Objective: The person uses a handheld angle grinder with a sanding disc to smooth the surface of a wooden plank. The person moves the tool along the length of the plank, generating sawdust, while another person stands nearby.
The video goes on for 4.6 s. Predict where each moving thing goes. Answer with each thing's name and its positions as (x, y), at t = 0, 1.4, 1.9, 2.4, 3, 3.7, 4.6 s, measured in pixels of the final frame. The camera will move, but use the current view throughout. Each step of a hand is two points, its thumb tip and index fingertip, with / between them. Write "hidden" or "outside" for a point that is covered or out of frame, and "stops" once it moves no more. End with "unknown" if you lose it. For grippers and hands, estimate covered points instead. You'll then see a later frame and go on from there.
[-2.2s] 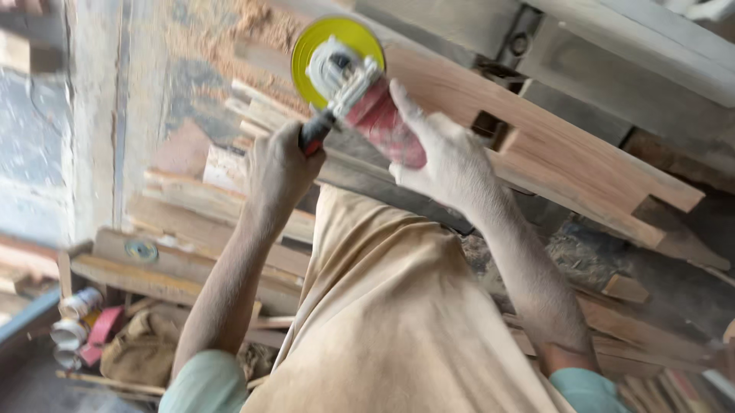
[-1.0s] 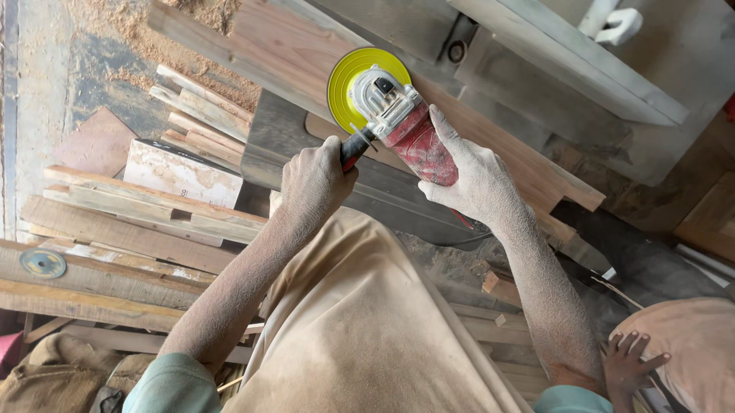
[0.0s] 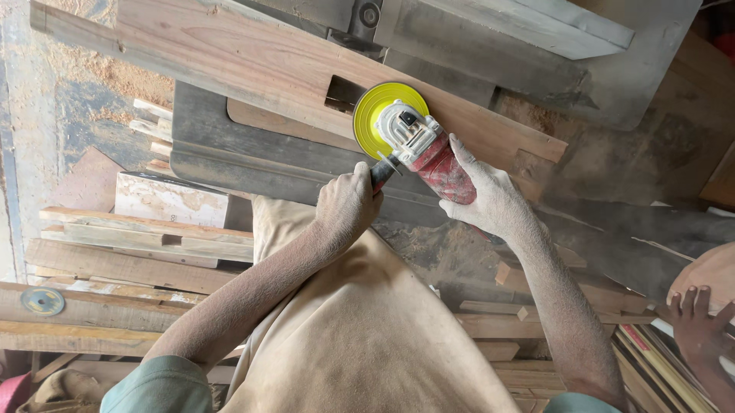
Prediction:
red angle grinder with yellow sanding disc: (421, 147) (545, 240) (562, 282) (520, 196) (540, 189) (561, 215) (528, 229)
left hand: (376, 191)/(361, 184) (494, 247)/(484, 234) (518, 259)/(512, 251) (451, 193)/(445, 185) (484, 202)/(473, 184) (511, 219)/(498, 202) (473, 221)/(462, 208)
right hand: (443, 207)/(455, 133) (536, 288)/(582, 242) (535, 314)/(589, 300) (499, 259)/(563, 212) (529, 243)/(578, 193) (540, 263)/(593, 221) (499, 274)/(563, 248)

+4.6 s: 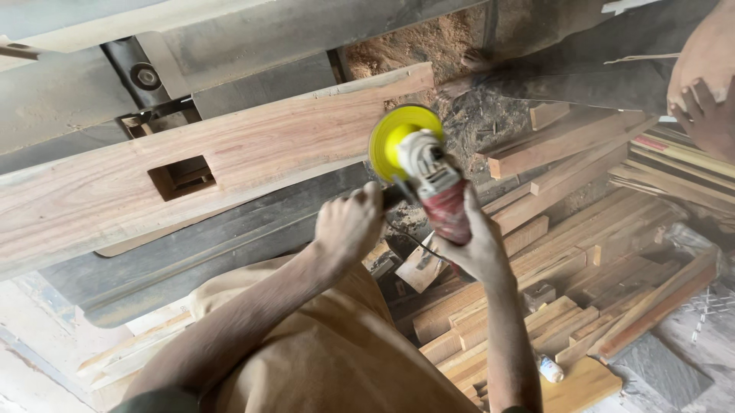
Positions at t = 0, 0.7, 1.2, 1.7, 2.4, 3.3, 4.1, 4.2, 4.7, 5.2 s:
red angle grinder with yellow sanding disc: (434, 182) (457, 182) (452, 177) (402, 183) (450, 175) (413, 142) (454, 132) (458, 134) (470, 126) (369, 157)
left hand: (381, 207)/(365, 199) (403, 197)/(391, 192) (395, 200)/(381, 193) (355, 208)/(339, 205) (403, 195)/(388, 183) (359, 171)/(344, 162) (405, 157)/(386, 144) (409, 158)/(390, 145) (412, 141)/(403, 134) (313, 198)/(301, 189)
right hand: (435, 236)/(472, 184) (455, 232)/(489, 177) (449, 233)/(488, 183) (409, 238)/(436, 183) (446, 226)/(482, 174) (420, 201)/(454, 146) (453, 187)/(488, 124) (455, 188)/(491, 126) (462, 184)/(501, 124) (387, 219)/(412, 164)

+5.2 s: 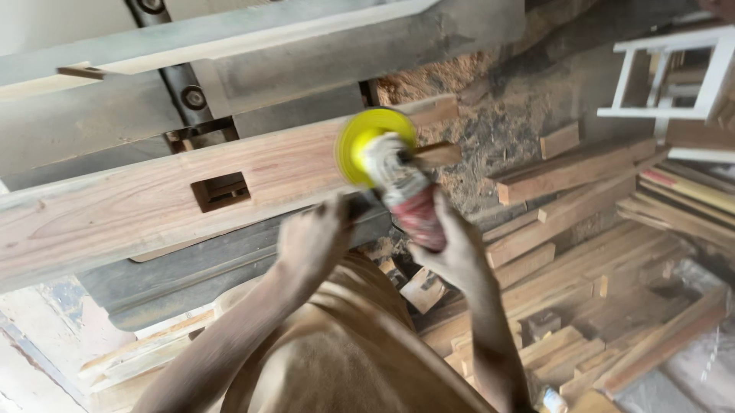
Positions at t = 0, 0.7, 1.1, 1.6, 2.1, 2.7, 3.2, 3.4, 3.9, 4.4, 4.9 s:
red angle grinder with yellow sanding disc: (401, 184) (81, 272) outside outside (45, 230) (124, 206) (175, 197) (197, 192) (243, 179) (274, 174) (302, 178)
left hand: (343, 216)/(332, 207) (96, 328)/(79, 336) outside (19, 289)/(10, 293) (86, 277)/(72, 281) (148, 257)/(138, 260) (185, 247)/(173, 251) (201, 242)/(189, 245) (234, 225)/(224, 231) (259, 217)/(249, 221) (282, 222)/(270, 223)
right hand: (411, 242)/(443, 195) (176, 308)/(70, 264) (31, 299)/outside (48, 276)/outside (133, 262)/(19, 204) (206, 240)/(118, 177) (244, 234)/(171, 169) (262, 230)/(196, 164) (301, 222)/(257, 150) (325, 221)/(293, 148) (347, 228)/(322, 154)

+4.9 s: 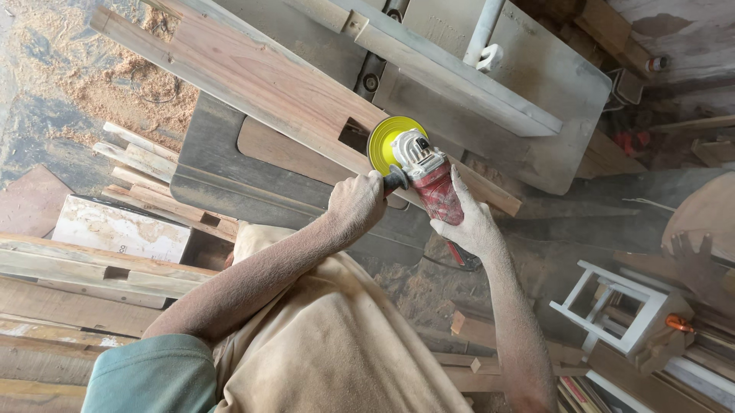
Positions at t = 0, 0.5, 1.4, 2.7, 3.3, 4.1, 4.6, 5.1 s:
red angle grinder with yellow sanding disc: (427, 171) (448, 199) (516, 303) (329, 177) (157, 77) (252, 59) (302, 94) (355, 123)
left hand: (382, 195)/(370, 190) (403, 215)/(392, 211) (483, 280)/(473, 277) (277, 149)/(275, 145) (64, 80)/(62, 77) (187, 79)/(185, 80) (243, 115)/(234, 108) (299, 141)/(291, 132)
right hand: (434, 225)/(458, 163) (450, 252)/(479, 197) (491, 333)/(540, 320) (291, 220)/(356, 196) (144, 157)/(196, 94) (249, 133)/(283, 53) (303, 162)/(336, 90) (353, 188)/(390, 124)

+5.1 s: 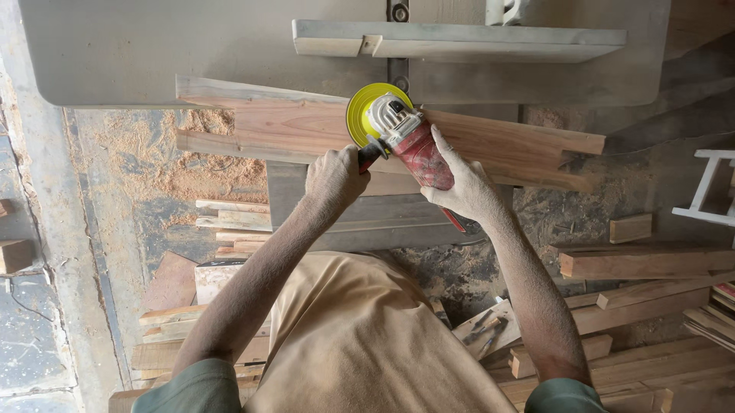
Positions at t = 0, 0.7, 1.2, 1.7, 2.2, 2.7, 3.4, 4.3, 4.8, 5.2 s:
red angle grinder with yellow sanding disc: (404, 134) (501, 149) (575, 175) (654, 230) (581, 174) (450, 137) (164, 185) (451, 184) (582, 226) (659, 264)
left hand: (360, 171)/(351, 165) (451, 177)/(441, 171) (526, 189)/(512, 179) (593, 211)/(587, 204) (526, 170)/(521, 161) (398, 150)/(390, 145) (145, 235)/(139, 247) (404, 213)/(397, 204) (530, 231)/(525, 217) (596, 245)/(590, 238)
right hand: (424, 194)/(438, 122) (511, 207)/(537, 144) (570, 230)/(608, 176) (633, 268)/(689, 241) (562, 220)/(617, 179) (447, 197)/(483, 139) (236, 234)/(192, 168) (464, 241)/(489, 179) (572, 275)/(621, 231) (637, 298)/(701, 269)

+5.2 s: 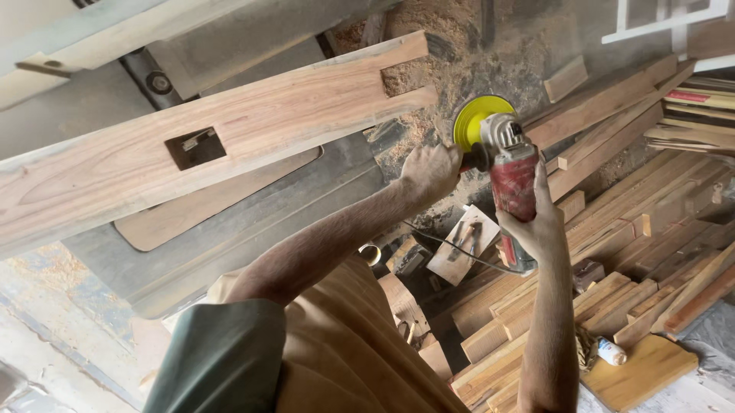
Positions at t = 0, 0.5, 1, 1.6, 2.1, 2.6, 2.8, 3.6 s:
red angle grinder with yellow sanding disc: (509, 162) (335, 156) (465, 131) (308, 159) (334, 124) (465, 101) (382, 118) (421, 94)
left hand: (450, 165)/(446, 159) (298, 197)/(285, 191) (410, 150)/(406, 143) (274, 205)/(261, 196) (296, 169)/(284, 168) (408, 120)/(403, 116) (336, 156)/(326, 159) (373, 135)/(365, 133)
right hand: (497, 210)/(542, 153) (368, 215)/(372, 145) (468, 186)/(499, 129) (346, 217)/(342, 147) (366, 179)/(360, 103) (466, 161)/(498, 89) (408, 180)/(419, 113) (443, 160)/(458, 82)

